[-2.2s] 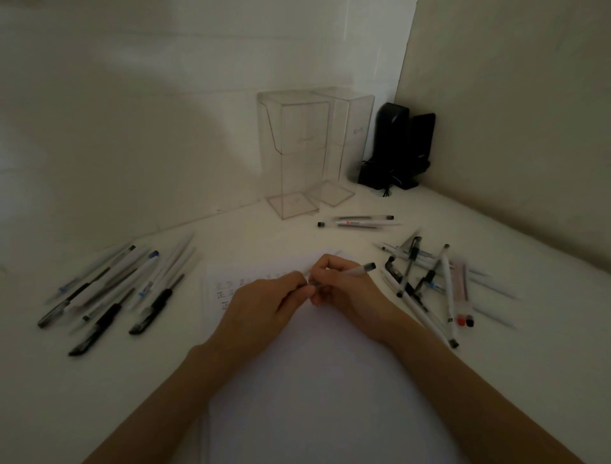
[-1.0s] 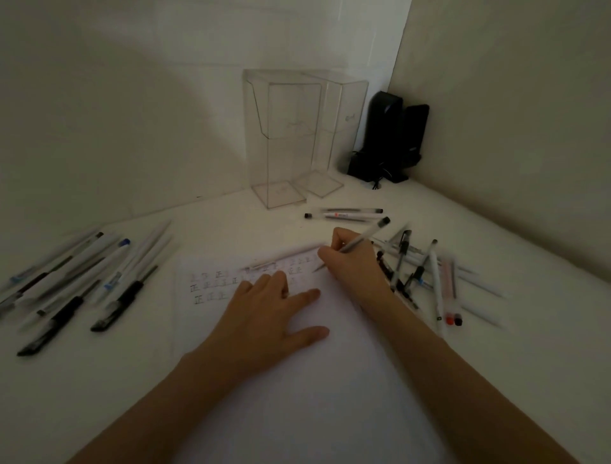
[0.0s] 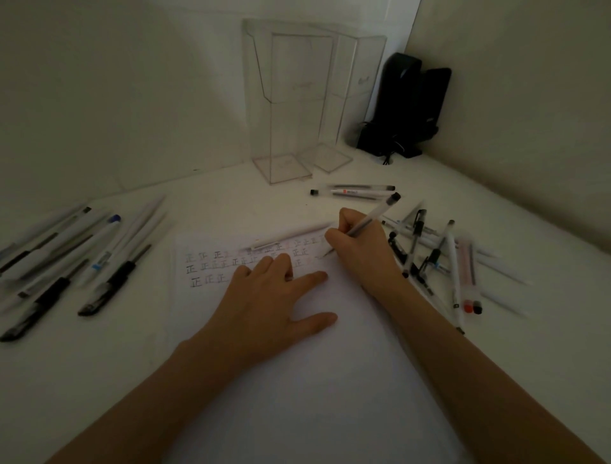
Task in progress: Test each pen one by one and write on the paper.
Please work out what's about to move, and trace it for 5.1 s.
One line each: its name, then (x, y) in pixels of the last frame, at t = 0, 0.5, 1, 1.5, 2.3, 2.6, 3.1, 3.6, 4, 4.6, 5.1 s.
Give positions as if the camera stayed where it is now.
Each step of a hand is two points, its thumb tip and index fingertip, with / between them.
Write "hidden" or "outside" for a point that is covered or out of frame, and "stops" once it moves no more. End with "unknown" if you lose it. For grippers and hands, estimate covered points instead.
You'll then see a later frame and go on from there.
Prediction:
clear pen with black end: (363, 224) (359, 225) (377, 223) (359, 231) (256, 177) (114, 225) (122, 230) stops
white pen with orange mark: (289, 237) (289, 237) (289, 237) (289, 237) (289, 237) (289, 237) (283, 255) (345, 219) (380, 234) (384, 227) (368, 229)
left hand: (334, 315)/(331, 260) (334, 315)/(330, 262) (286, 254)/(280, 227) (296, 264)/(288, 261) (217, 207)/(225, 196) (71, 255)/(74, 249) (257, 251)/(255, 240) (260, 250)/(255, 225) (280, 266)/(277, 258) (318, 315)/(322, 265) (319, 311)/(331, 264)
right hand: (331, 234)/(346, 238) (328, 238)/(342, 240) (346, 198)/(332, 220) (336, 209)/(341, 236) (306, 214)/(307, 215) (321, 233)/(312, 207) (315, 245)/(312, 246) (312, 222)/(329, 222) (316, 226)/(344, 237) (326, 228)/(340, 241) (329, 233)/(344, 240)

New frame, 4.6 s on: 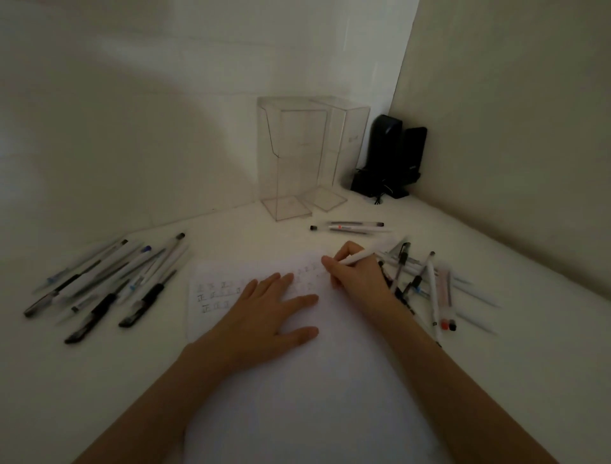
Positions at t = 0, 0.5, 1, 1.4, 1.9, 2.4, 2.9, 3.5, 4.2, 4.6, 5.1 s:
white pen with orange mark: (365, 254) (354, 255) (358, 255) (358, 255) (354, 253) (373, 257) (307, 284) (176, 248) (126, 258) stops
clear pen with black end: (342, 230) (342, 230) (342, 230) (342, 230) (342, 230) (342, 230) (342, 230) (342, 230) (342, 230) (329, 224) (300, 267)
left hand: (315, 328)/(319, 288) (315, 324)/(327, 287) (316, 324)/(326, 286) (317, 323)/(327, 287) (315, 323)/(326, 286) (322, 326)/(323, 287) (319, 314)/(321, 274) (184, 266)/(205, 250) (287, 309)/(277, 267) (284, 304)/(277, 268) (285, 285)/(287, 288)
right hand: (323, 257)/(334, 268) (325, 261)/(338, 267) (330, 263)/(341, 267) (329, 263)/(339, 269) (328, 264)/(341, 267) (341, 244)/(348, 258) (315, 254)/(310, 246) (298, 266)/(299, 232) (336, 224)/(331, 215) (323, 233)/(322, 227) (314, 256)/(311, 261)

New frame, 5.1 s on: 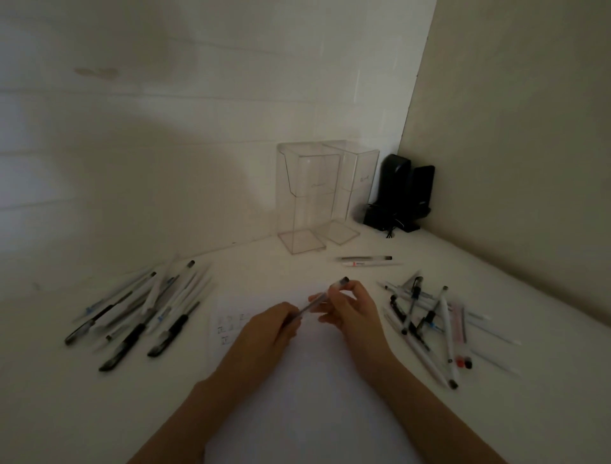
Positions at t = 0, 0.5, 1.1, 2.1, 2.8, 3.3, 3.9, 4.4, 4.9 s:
clear pen with black end: (317, 302) (326, 302) (361, 299) (264, 332) (260, 335) (258, 336) (258, 336) (259, 346) (239, 378)
white sheet of paper with writing: (310, 383) (310, 383) (310, 383) (318, 413) (326, 406) stops
left hand: (302, 318)/(303, 321) (305, 311)/(294, 319) (335, 360)/(337, 324) (262, 400)/(256, 371) (259, 400)/(256, 373) (259, 399)/(257, 374) (258, 402)/(257, 376) (227, 362)/(214, 354) (229, 369)/(230, 364)
right hand: (329, 290)/(326, 295) (318, 300)/(310, 307) (338, 285)/(340, 302) (256, 322)/(270, 331) (256, 324)/(268, 329) (257, 326)/(270, 329) (258, 326)/(271, 330) (272, 290)/(266, 322) (242, 316)/(258, 342)

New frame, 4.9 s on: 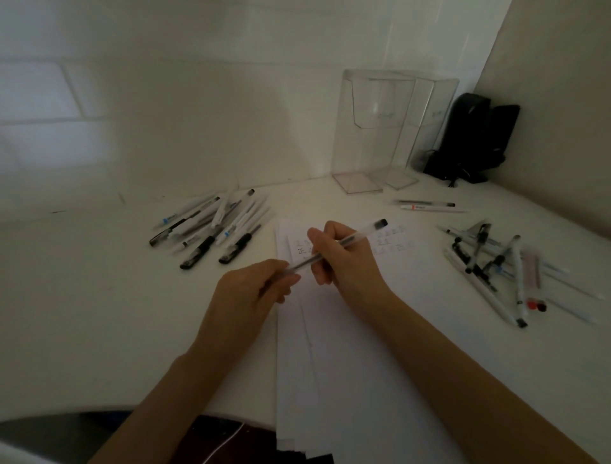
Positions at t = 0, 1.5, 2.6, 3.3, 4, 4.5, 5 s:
white retractable pen: (465, 273) hidden (360, 214) (355, 238) (355, 240) (355, 238) (336, 228)
left hand: (297, 274)/(297, 271) (334, 280)/(334, 283) (334, 278)/(290, 246) (333, 278)/(298, 245) (333, 280)/(300, 247) (333, 280)/(299, 246) (319, 265)/(298, 238)
right hand: (309, 230)/(325, 253) (466, 262)/(472, 265) (342, 190)/(334, 221) (328, 244)/(344, 248) (328, 245)/(344, 250) (331, 244)/(347, 249) (332, 236)/(329, 210)

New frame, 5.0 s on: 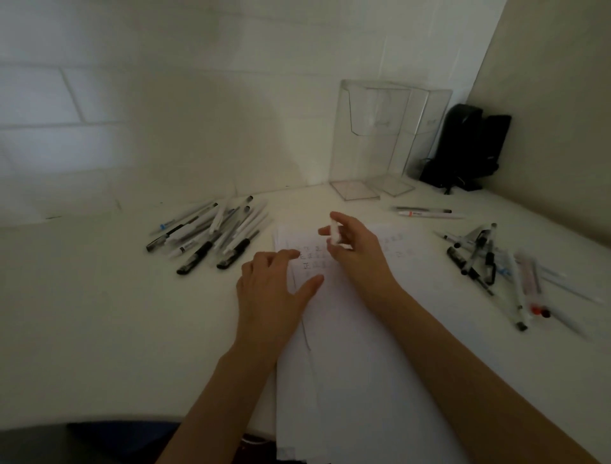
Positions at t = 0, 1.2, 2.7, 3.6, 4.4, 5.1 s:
white retractable pen: (335, 232) (229, 231) (233, 238) stops
gel pen with black grip: (475, 253) (475, 253) (343, 256) (387, 235) (364, 241) (365, 240)
left hand: (319, 270)/(298, 243) (232, 258)/(238, 242) (323, 265)/(315, 267) (335, 286)/(292, 242) (329, 277)/(305, 250) (327, 278)/(305, 251)
right hand: (331, 241)/(328, 216) (323, 233)/(320, 216) (366, 247)/(361, 250) (342, 234)/(353, 237) (327, 251)/(343, 254) (330, 251)/(347, 253)

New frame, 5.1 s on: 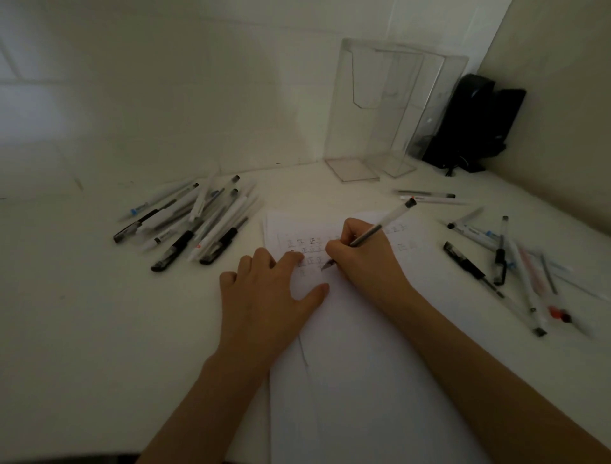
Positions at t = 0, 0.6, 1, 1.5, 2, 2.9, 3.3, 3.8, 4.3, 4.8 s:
gel pen with black grip: (369, 233) (367, 236) (393, 234) (393, 233) (371, 239) (224, 213) stops
gel pen with black grip: (493, 288) (493, 288) (493, 288) (493, 288) (493, 288) (469, 269) (457, 260) (429, 271) (432, 288) (424, 236)
left hand: (326, 275)/(301, 242) (327, 275)/(300, 241) (283, 258)/(281, 220) (303, 260)/(303, 255) (311, 265)/(312, 259) (348, 267)/(336, 253) (382, 277)/(362, 239) (379, 275)/(376, 285) (403, 305)/(373, 297) (344, 281)/(299, 246)
right hand: (329, 243)/(349, 247) (327, 247)/(346, 250) (330, 219)/(345, 234) (361, 206)/(358, 235) (334, 215)/(345, 243) (452, 238)/(455, 236) (448, 252)/(440, 249) (449, 252)/(447, 254) (409, 280)/(415, 291) (361, 237)/(377, 240)

